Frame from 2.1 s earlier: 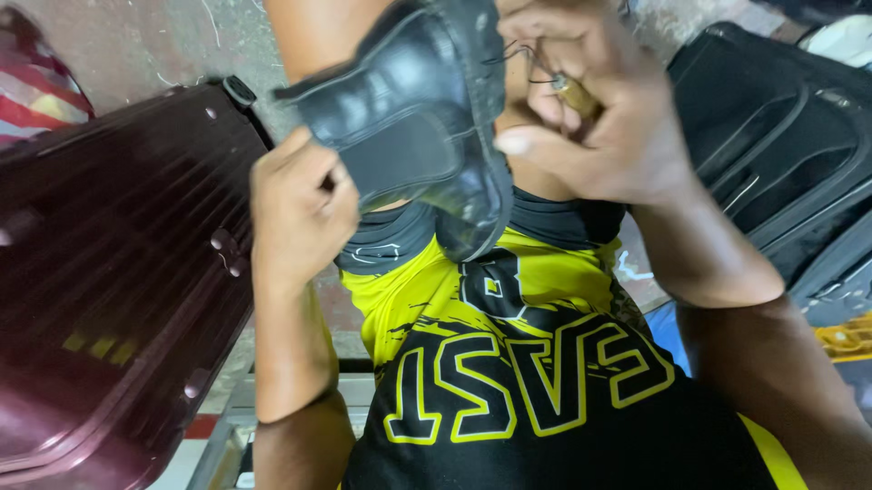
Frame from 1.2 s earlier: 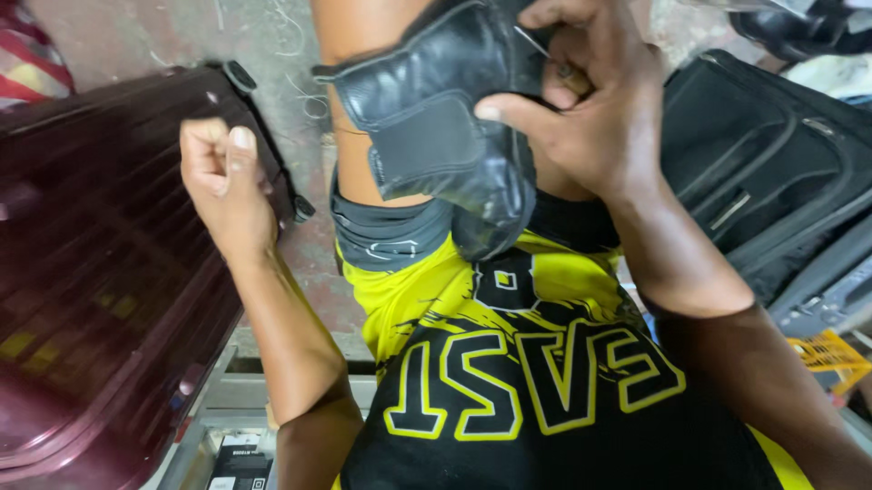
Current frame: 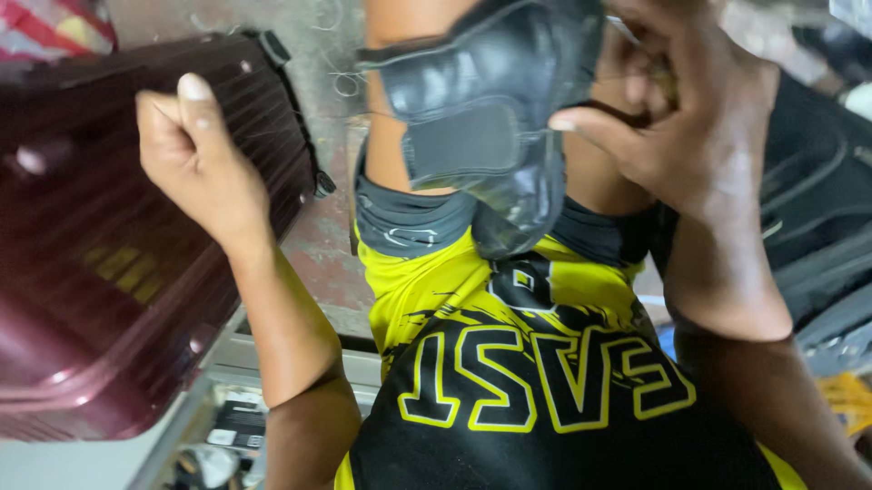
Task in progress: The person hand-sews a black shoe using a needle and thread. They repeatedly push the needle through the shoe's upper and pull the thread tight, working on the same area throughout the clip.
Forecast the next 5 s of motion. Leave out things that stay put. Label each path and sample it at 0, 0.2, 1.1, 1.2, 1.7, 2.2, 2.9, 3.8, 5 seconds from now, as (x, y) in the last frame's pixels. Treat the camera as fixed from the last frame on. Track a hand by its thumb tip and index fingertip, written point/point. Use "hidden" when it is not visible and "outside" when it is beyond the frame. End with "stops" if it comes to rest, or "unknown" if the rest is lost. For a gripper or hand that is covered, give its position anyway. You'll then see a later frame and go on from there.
black leather ankle boot: (501, 106) (513, 96) (491, 127) (494, 122) (494, 129) (510, 114) (495, 120) stops
wooden-handled stitching awl: (659, 71) (645, 59) (686, 97) (693, 95) (679, 101) (682, 86) (731, 107) (768, 46) (751, 137)
black sewing thread: (354, 114) (346, 104) (624, 99) (636, 97) (600, 105) (382, 109) (628, 104) (643, 66) (657, 70)
left hand: (197, 82)/(203, 133) (252, 100)/(260, 96) (468, 155)/(453, 140) (476, 163)/(464, 141) (386, 148)/(373, 110) (270, 127)/(256, 112) (471, 129)/(469, 118) (492, 140)/(475, 113) (479, 149)/(488, 111)
right hand: (561, 123)/(626, 9) (553, 111)/(620, 9) (614, 122)/(647, 81) (621, 115)/(652, 81) (620, 116)/(637, 105) (619, 87)/(636, 94) (668, 115)/(684, 126) (743, 70)/(726, 86) (726, 96)/(703, 81)

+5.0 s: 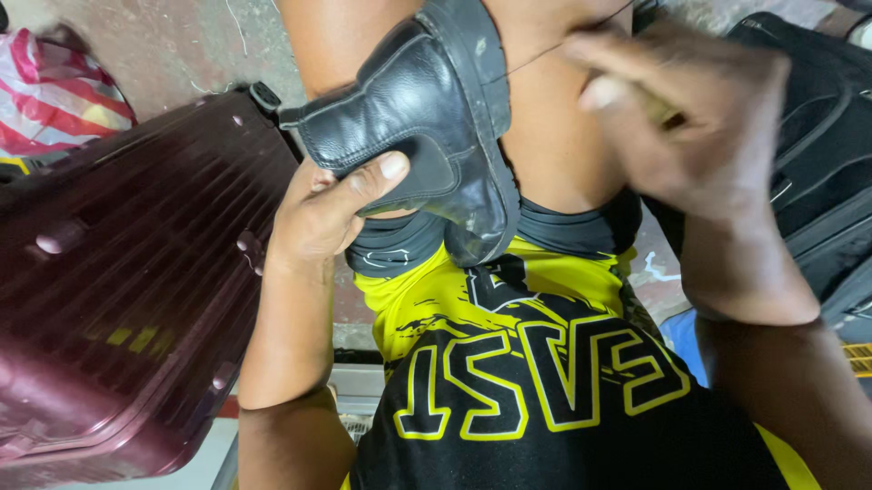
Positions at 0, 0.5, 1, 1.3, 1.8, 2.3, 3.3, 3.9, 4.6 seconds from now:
black leather ankle boot: (425, 128) (426, 127) (425, 124) (426, 126) (425, 139) (416, 139) (430, 142) (452, 153) (479, 175)
wooden-handled stitching awl: (651, 102) (590, 98) (505, 55) (492, 60) (493, 81) (453, 80) (538, 87) (595, 117) (648, 198)
black sewing thread: (534, 57) (612, 4) hidden hidden hidden hidden (289, 188) (358, 205) (349, 244)
left hand: (396, 164)/(404, 124) (395, 163)/(402, 119) (425, 179)/(424, 140) (420, 174)/(420, 137) (420, 209)/(415, 144) (411, 207)/(405, 151) (257, 187)/(270, 199) (352, 193)/(336, 193) (447, 219)/(449, 224)
right hand: (616, 66)/(591, 55) (551, 78)/(520, 56) (538, 72)/(517, 51) (538, 82)/(519, 68) (519, 83)/(525, 76) (479, 76)/(486, 69) (505, 94)/(526, 92) (563, 115)/(575, 113) (598, 197)/(619, 192)

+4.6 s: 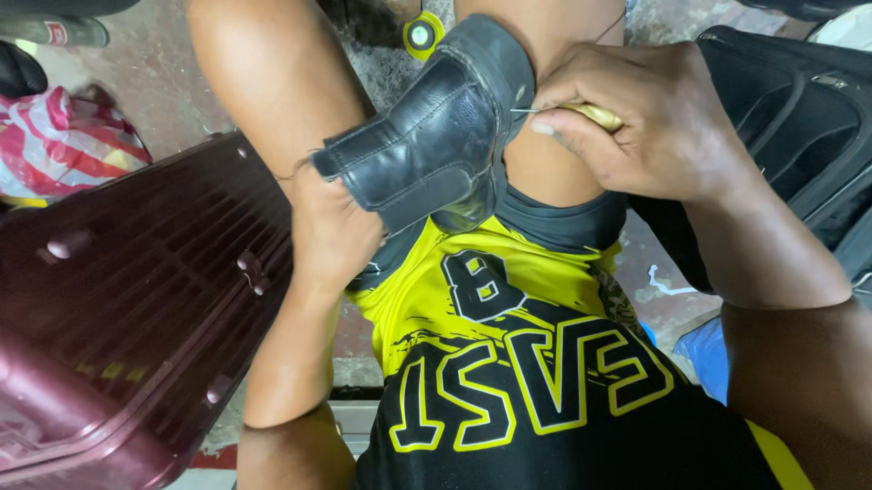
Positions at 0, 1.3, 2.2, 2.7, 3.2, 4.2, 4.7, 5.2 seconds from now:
black leather ankle boot: (436, 136) (419, 124) (415, 115) (410, 116) (363, 78) (341, 88) (322, 89) (380, 103)
wooden-handled stitching awl: (583, 113) (460, 56) (526, 43) outside (556, 6) (494, 39) (521, 34) (559, 27)
black sewing thread: (289, 174) hidden hidden (529, 41) (524, 36) (485, 101) (469, 120) (491, 46)
left hand: (399, 167)/(404, 176) (406, 133)/(382, 99) (400, 138)/(379, 104) (319, 126)/(326, 121) (499, 90)/(488, 57) (487, 118)/outside (472, 111)/outside (244, 133)/(185, 68)
right hand: (536, 121)/(555, 111) (494, 37)/(496, 16) (500, 76)/(570, 26) (597, 52)/(672, 31) (565, 81)/(632, 69) (554, 25)/(565, 28) (685, 13)/outside (522, 58)/outside

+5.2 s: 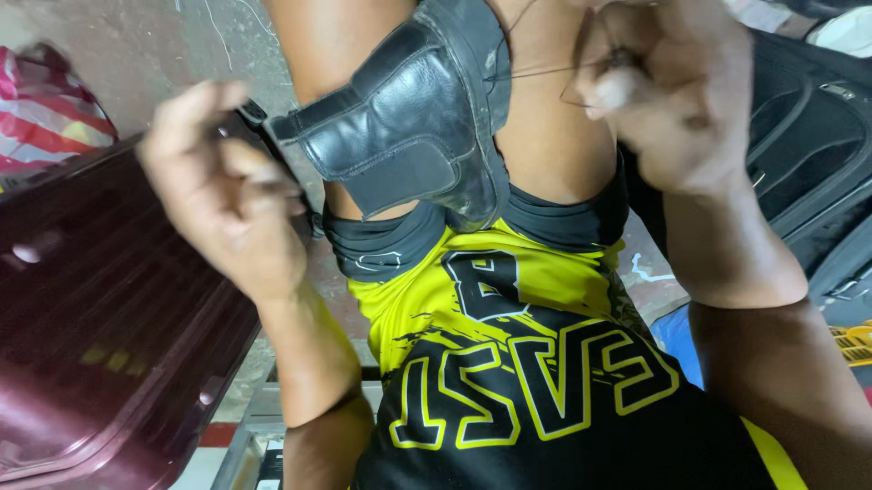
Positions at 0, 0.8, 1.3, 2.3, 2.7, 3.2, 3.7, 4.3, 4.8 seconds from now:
black leather ankle boot: (416, 122) (390, 129) (379, 121) (412, 107) (401, 106) (391, 122) (398, 120) (368, 101) (395, 103)
wooden-handled stitching awl: (620, 60) (517, 64) (505, 61) (594, 65) (508, 48) (525, 76) hidden hidden outside
black sewing thread: (542, 71) (383, 121) (330, 155) (526, 80) (366, 143) (349, 155) (371, 158) (447, 104) (531, 76)
left hand: (265, 152)/(200, 79) (304, 176)/(298, 164) (229, 207)/(220, 249) (381, 142)/(368, 127) (355, 139)/(359, 135) (216, 160)/(261, 192) (366, 149)/(361, 143) (346, 157)/(358, 168) (347, 162)/(363, 91)
right hand: (577, 89)/(601, 12) (447, 102)/(449, 18) (439, 105)/(442, 21) (513, 135)/outside (445, 124)/outside (468, 128)/(491, 27) (507, 49)/(520, 80) (383, 43)/(429, 62) (642, 7)/outside

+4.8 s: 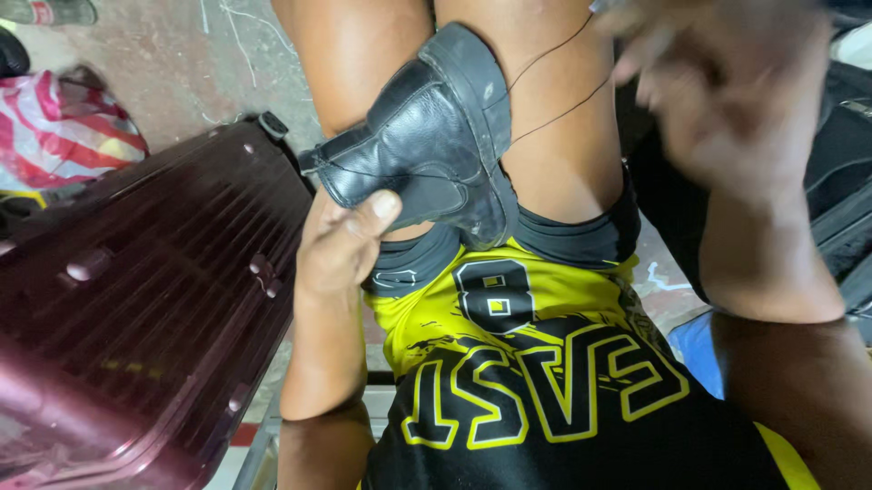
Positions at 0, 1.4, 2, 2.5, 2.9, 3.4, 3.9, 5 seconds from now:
black leather ankle boot: (429, 142) (421, 138) (409, 144) (391, 149) (410, 146) (455, 162) (486, 162) (528, 148)
wooden-handled stitching awl: (599, 8) (483, 76) (467, 98) (501, 92) (534, 86) (595, 111) (647, 125) (702, 125)
black sewing thread: (559, 112) (356, 192) (356, 192) (356, 192) (356, 192) (356, 192) (363, 223) (254, 247)
left hand: (387, 200)/(398, 130) (428, 214)/(437, 155) (417, 210)/(421, 164) (402, 208)/(404, 173) (365, 224)/(374, 192) (316, 210)/(274, 181) (302, 248)/(311, 254) (416, 237)/(402, 233)
right hand: (667, 49)/(667, 34) (522, 71)/(536, 78) (498, 105)/(525, 88) (457, 103)/(480, 98) (505, 93)/(534, 94) (573, 114)/(583, 112) (607, 125)/(623, 124) (663, 119)/(664, 124)

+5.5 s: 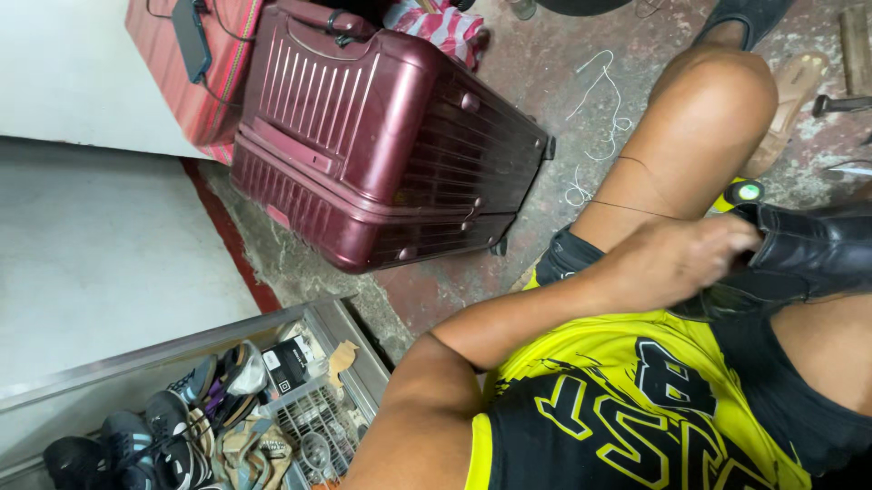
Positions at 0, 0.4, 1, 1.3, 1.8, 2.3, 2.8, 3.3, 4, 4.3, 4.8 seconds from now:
black leather ankle boot: (804, 255) (839, 262) (806, 250) (800, 253) (804, 248) (806, 250) (804, 250) (811, 240) outside (812, 241) (816, 242)
black sewing thread: (634, 207) (674, 194) (668, 222) (664, 221) (679, 218) (693, 221) outside outside outside outside outside
left hand: (748, 244)/(762, 234) (795, 250)/(810, 228) (782, 276)/(791, 234) (766, 269)/(777, 223) (760, 269)/(773, 220) (776, 262)/(790, 216) (781, 241)/(783, 188) (775, 270)/(790, 216) (821, 256)/(852, 228) (790, 233)/(799, 211) (795, 228)/(807, 216)

